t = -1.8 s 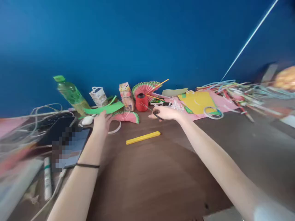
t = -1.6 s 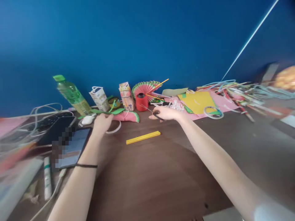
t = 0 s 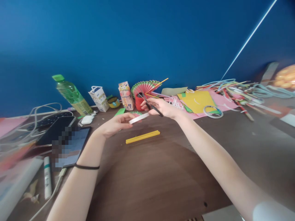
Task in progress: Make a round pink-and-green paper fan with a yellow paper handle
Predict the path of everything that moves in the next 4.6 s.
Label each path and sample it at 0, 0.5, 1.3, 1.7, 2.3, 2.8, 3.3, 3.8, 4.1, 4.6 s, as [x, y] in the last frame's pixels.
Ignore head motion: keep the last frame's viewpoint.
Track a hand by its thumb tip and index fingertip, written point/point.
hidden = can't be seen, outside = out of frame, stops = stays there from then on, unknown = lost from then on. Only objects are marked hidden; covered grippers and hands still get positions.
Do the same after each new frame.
black-handled scissors: [151, 106] [149, 109] [149, 106] [147, 105] [145, 106] [152, 98] [161, 101] [158, 115] stops
white double-sided tape roll: [139, 118] [139, 119] [141, 114] [135, 113] [131, 113] [132, 113] [132, 110] [135, 113] stops
left hand: [135, 125]/[137, 120] [134, 121]/[137, 114] [143, 123]/[146, 115] [140, 119]/[140, 116] [136, 118]/[138, 115] [133, 115]/[132, 110] [133, 113]/[133, 111] [134, 114]/[136, 112] [137, 114]/[139, 115] [137, 114]/[139, 115]
right hand: [147, 115]/[143, 107] [145, 121]/[140, 113] [141, 113]/[144, 107] [142, 112]/[140, 104] [139, 115]/[138, 107] [146, 102]/[144, 101] [155, 107]/[154, 107] [158, 123]/[157, 124] stops

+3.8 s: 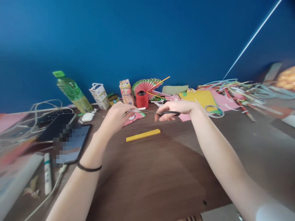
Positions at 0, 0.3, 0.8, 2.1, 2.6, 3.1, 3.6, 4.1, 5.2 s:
black-handled scissors: [159, 113] [158, 113] [158, 114] [159, 114] [161, 116] [165, 114] [170, 112] [174, 113] [174, 113]
white double-sided tape roll: [136, 110] [137, 112] [137, 112] [139, 113] [141, 115] [128, 108] [128, 103] [132, 109] [139, 108]
left hand: [134, 112]/[136, 110] [138, 112]/[140, 113] [137, 112]/[139, 113] [139, 115]/[140, 111] [141, 117]/[142, 116] [129, 111]/[130, 109] [125, 105]/[127, 101] [135, 112]/[133, 110] [145, 118]/[139, 116]
right hand: [159, 122]/[157, 122] [158, 122]/[156, 122] [158, 124]/[155, 122] [159, 125]/[158, 124] [160, 126]/[161, 125] [163, 122]/[166, 122] [173, 119]/[171, 114] [158, 105]/[158, 105] [143, 101]/[144, 109]

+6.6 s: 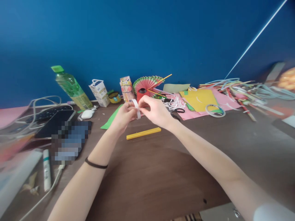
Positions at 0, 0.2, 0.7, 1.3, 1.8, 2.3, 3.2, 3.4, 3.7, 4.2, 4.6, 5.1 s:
white double-sided tape roll: [136, 109] [137, 109] [136, 109] [133, 108] [136, 111] [140, 112] [137, 117] [135, 123] [130, 123] [126, 125] stops
folded yellow paper strip: [143, 133] [143, 133] [143, 133] [143, 133] [143, 133] [143, 133] [143, 133] [143, 133] [146, 135] [151, 130] [153, 132] [150, 134]
short piece of white tape: hidden hidden hidden hidden hidden hidden [158, 120] [163, 131] [165, 132] [160, 132] [155, 131] [148, 130]
left hand: [140, 111]/[136, 106] [140, 109]/[137, 106] [139, 109]/[139, 105] [138, 109]/[135, 101] [139, 110]/[141, 105] [140, 110]/[144, 107] [139, 116]/[138, 119] [138, 130]/[137, 131] [130, 132]/[130, 131] [146, 129]/[148, 131] [150, 148]/[151, 137] [152, 150]/[152, 137]
right hand: [141, 109]/[140, 110] [140, 109]/[140, 110] [141, 110]/[139, 107] [139, 112]/[136, 110] [144, 105]/[141, 99] [143, 105]/[143, 99] [149, 118]/[147, 116] [150, 135]/[150, 131] [153, 136]/[153, 134] [161, 128]/[159, 127] [162, 128]/[162, 126] [147, 130]/[148, 124]

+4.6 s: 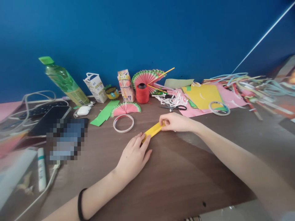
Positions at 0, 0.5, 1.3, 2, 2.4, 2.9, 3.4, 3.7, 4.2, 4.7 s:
short piece of white tape: [154, 130] [147, 129] [148, 132] stops
right hand: [162, 127]/[162, 125] [146, 129]/[147, 122] [147, 130]/[150, 125] [147, 130]/[150, 123] [146, 132]/[149, 126] [147, 132]/[149, 127] [147, 132]/[148, 128] [147, 132]/[148, 128] [148, 132]/[148, 129] [148, 133]/[147, 131]

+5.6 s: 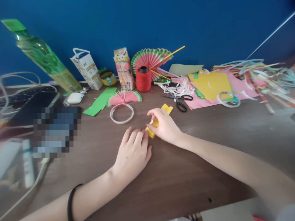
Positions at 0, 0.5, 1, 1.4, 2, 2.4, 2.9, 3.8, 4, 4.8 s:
white double-sided tape roll: [122, 114] [122, 114] [122, 114] [122, 114] [125, 114] [135, 114] [131, 114] stops
folded yellow paper strip: [159, 121] [158, 121] [157, 123] [151, 125] [152, 127] stops
short piece of white tape: [150, 124] [149, 126] [148, 126] [144, 124] [142, 128] stops
left hand: [148, 144]/[148, 132] [148, 144]/[148, 133] [145, 137]/[146, 134] [140, 132]/[139, 134] [130, 121]/[129, 123] [134, 123]/[135, 125] [135, 123]/[134, 123] [131, 122]/[133, 125] [130, 121]/[133, 125] [129, 119]/[131, 123]
right hand: [150, 125]/[148, 118] [152, 121]/[151, 118] [152, 119]/[151, 119] [151, 119]/[152, 121] [150, 117]/[148, 117] [151, 118]/[142, 109] [150, 119]/[147, 117] [148, 122]/[153, 124] [149, 124]/[154, 127] [150, 121]/[157, 124]

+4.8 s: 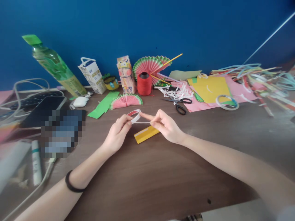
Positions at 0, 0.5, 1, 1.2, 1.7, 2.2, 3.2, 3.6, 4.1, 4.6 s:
white double-sided tape roll: [132, 117] [125, 118] stops
folded yellow paper strip: [151, 131] [151, 131] [156, 129] [155, 131] [156, 134] stops
short piece of white tape: [143, 123] [150, 109] [155, 123] [155, 125] stops
left hand: [130, 121]/[132, 125] [131, 122]/[131, 125] [150, 148]/[155, 134] [154, 152]/[158, 137] [155, 152]/[159, 142] [155, 151]/[159, 139] [158, 151]/[157, 135] [158, 151]/[158, 136] unknown
right hand: [150, 123]/[157, 125] [157, 108]/[160, 109] [157, 118]/[159, 117] [157, 119]/[159, 119] [158, 121]/[161, 122] stops

